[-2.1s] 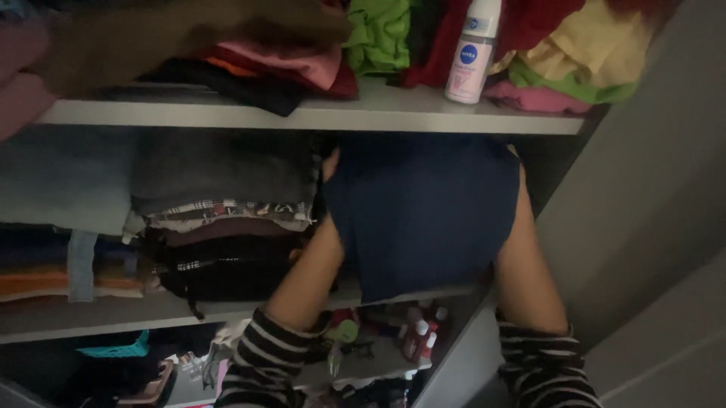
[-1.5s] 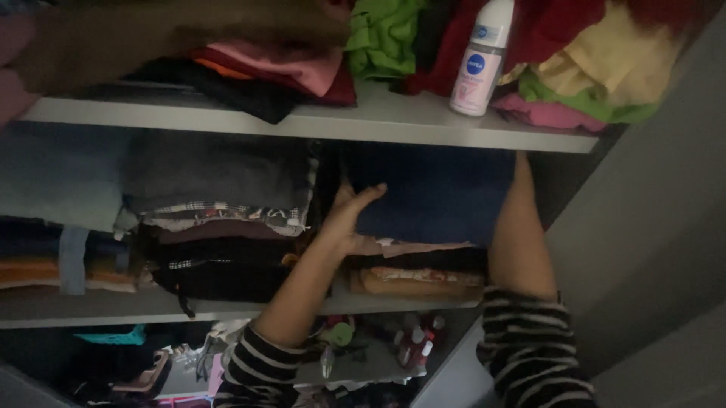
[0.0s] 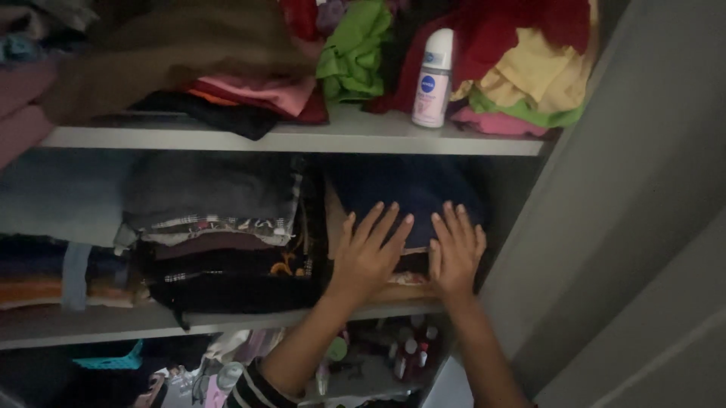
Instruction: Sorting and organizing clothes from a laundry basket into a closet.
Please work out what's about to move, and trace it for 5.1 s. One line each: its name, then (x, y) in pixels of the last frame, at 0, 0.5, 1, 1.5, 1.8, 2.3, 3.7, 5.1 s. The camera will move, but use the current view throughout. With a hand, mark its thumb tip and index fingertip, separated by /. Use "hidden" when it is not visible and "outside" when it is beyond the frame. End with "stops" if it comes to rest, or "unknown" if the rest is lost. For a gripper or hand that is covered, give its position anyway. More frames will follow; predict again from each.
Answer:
folded navy garment: (403, 198) (410, 219) (410, 219) (410, 219) hidden hidden hidden hidden
left hand: (397, 243)/(408, 217) (405, 267)/(408, 229) outside/(481, 393) outside outside unknown
right hand: (436, 235)/(437, 213) (431, 258)/(449, 228) outside/(495, 386) outside outside unknown

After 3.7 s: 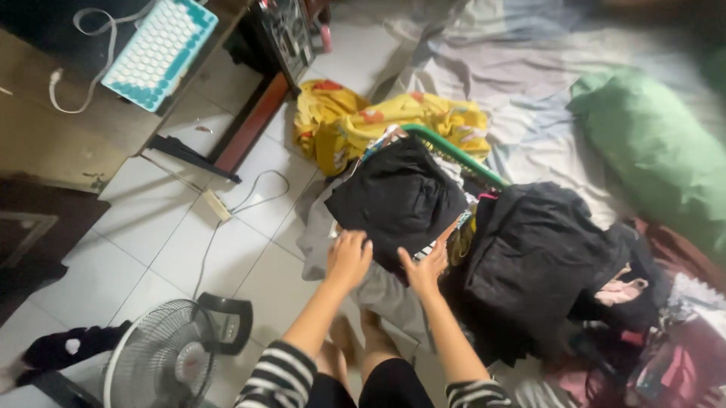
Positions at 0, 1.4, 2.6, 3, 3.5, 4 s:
clothes stack with black top garment: (397, 198) (422, 187) (616, 244) (585, 267) (573, 271) (573, 271)
left hand: (371, 250)/(364, 237) (395, 220)/(393, 218) (501, 220)/(515, 236) (538, 274)/(538, 236) (468, 266)/(465, 243) (415, 244)/(411, 231)
right hand: (400, 250)/(443, 237) (386, 241)/(415, 216) (612, 316)/(623, 287) (540, 330)/(544, 301) (458, 306)/(471, 292) (424, 246)/(449, 238)

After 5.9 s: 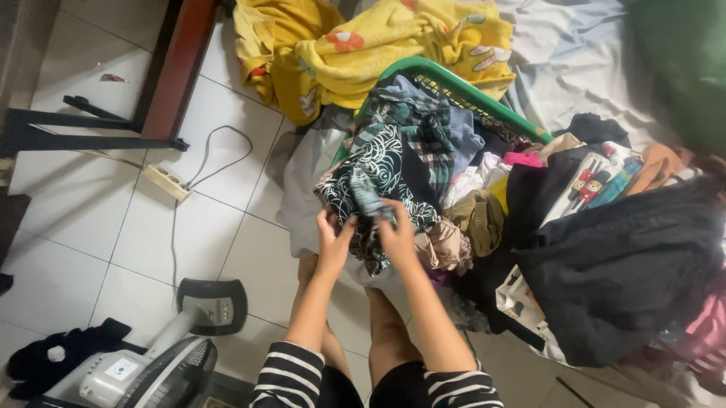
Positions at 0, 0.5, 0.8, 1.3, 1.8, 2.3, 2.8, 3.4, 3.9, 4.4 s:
black and teal swirl-print garment: (377, 193) (394, 193) (394, 214) (638, 290) (628, 277) (644, 279) stops
clothes stack with green plaid top garment: (417, 127) (417, 127) (417, 127) (417, 127) (417, 127) (417, 127) (405, 163) (419, 154) (436, 159) (448, 174)
left hand: (348, 218)/(335, 203) (380, 222)/(346, 196) (389, 232)/(381, 206) (671, 356)/(678, 331) (598, 251)/(575, 215) (567, 302)/(605, 279) (352, 211)/(314, 197) (387, 209)/(360, 196) (373, 182)/(374, 176) (450, 191)/(448, 181)
right hand: (380, 218)/(382, 203) (402, 222)/(439, 211) (424, 235)/(417, 226) (565, 289)/(549, 269) (610, 330)/(628, 318) (584, 312)/(664, 325) (352, 250)/(382, 207) (382, 209)/(396, 191) (444, 207)/(471, 189) (475, 310)/(534, 273)

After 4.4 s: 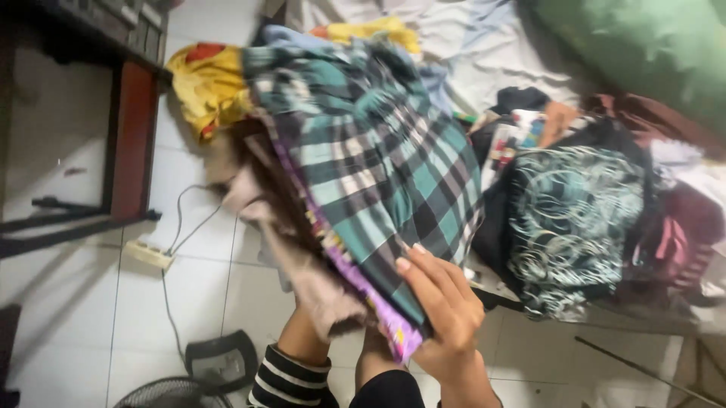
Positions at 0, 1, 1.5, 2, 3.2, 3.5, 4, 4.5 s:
clothes stack with green plaid top garment: (363, 187) (596, 222) (600, 228) (588, 240) stops
left hand: (378, 199)/(381, 190) (514, 234)/(512, 222) (569, 276)/(605, 251) (560, 284)/(589, 250) (429, 254)/(417, 218) (346, 242)/(340, 236) (326, 237)/(327, 237) (313, 216)/(329, 218)
right hand: (377, 303)/(407, 258) (576, 302)/(616, 273) (506, 299)/(563, 279) (570, 285)/(606, 260) (428, 273)/(449, 251) (356, 231)/(364, 228) (338, 227)/(369, 247) (361, 215)/(363, 214)

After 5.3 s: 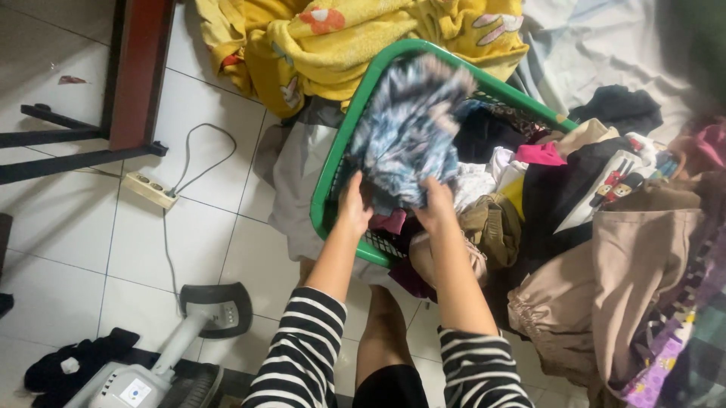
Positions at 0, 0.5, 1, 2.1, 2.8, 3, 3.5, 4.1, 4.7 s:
blue floral satin garment: (408, 134) (399, 146) (395, 147) (396, 160) (371, 189) (351, 206) (330, 233) (303, 256) (264, 270)
folded light blue satin garment: hidden hidden hidden (349, 160) (338, 150) (323, 153) (299, 178) (274, 195) hidden
left hand: (358, 173)/(359, 175) (355, 179)/(334, 202) (350, 187)/(337, 204) (365, 195)/(356, 184) (334, 216)/(334, 205) (308, 234)/(323, 221) (282, 266)/(299, 250) (256, 291)/(279, 269) (206, 312)/(229, 281)
right hand: (424, 179)/(423, 171) (419, 191)/(422, 186) (397, 188)/(395, 193) (400, 214)/(414, 192) (387, 220)/(374, 219) (366, 234)/(365, 225) (355, 259)/(371, 235) (324, 273)/(323, 265) (295, 282)/(296, 266)

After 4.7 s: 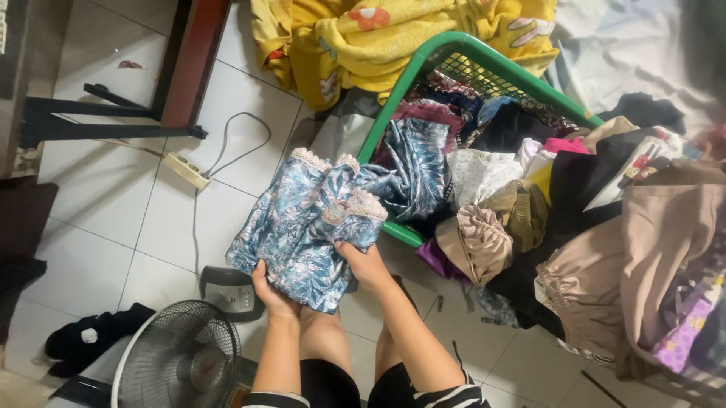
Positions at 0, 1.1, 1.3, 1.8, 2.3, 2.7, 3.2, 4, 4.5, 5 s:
blue floral satin garment: (312, 229) (382, 207) (379, 202) (413, 172) (426, 163) (426, 163) (426, 163) hidden hidden hidden
folded light blue satin garment: hidden (334, 207) (328, 215) (329, 208) (384, 238) (519, 405) outside outside outside outside
left hand: (258, 262)/(277, 239) (299, 234)/(334, 221) (290, 232)/(325, 223) (262, 219)/(303, 209) (303, 233)/(347, 243) (476, 287)/(508, 356) outside outside outside outside
right hand: (339, 244)/(338, 231) (407, 238)/(408, 227) (399, 236)/(407, 221) (437, 218)/(431, 217) (434, 281)/(405, 255) outside/(544, 404) outside outside outside outside

